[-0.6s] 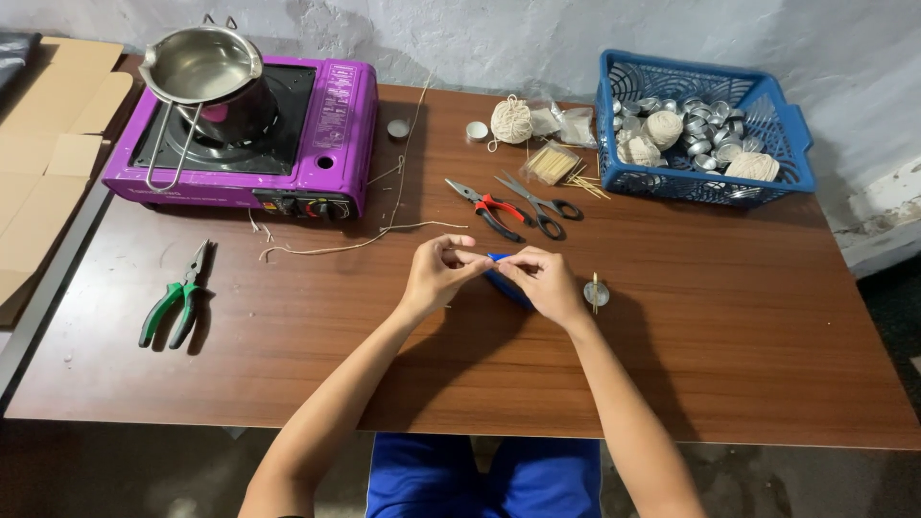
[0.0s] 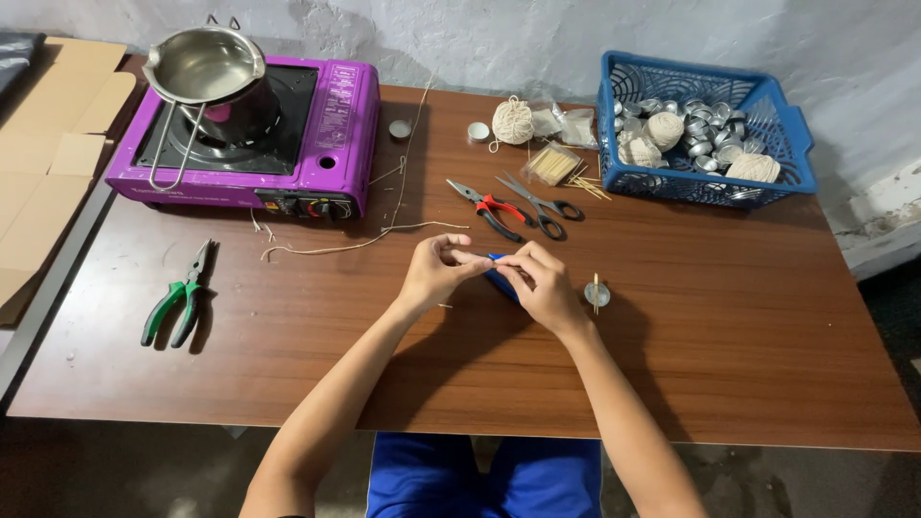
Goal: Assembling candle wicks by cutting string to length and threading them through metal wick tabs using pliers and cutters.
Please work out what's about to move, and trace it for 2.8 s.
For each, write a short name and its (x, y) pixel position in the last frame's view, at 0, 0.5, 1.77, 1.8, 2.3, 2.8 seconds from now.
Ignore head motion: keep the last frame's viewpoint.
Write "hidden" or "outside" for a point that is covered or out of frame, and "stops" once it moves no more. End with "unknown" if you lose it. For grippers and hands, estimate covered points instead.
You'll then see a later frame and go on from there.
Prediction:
thin wooden toothpick: (497, 263) (497, 269) (515, 272) (515, 272) (503, 263) (503, 263)
short wick string with metal tab: (476, 259) (452, 244) (474, 263) stops

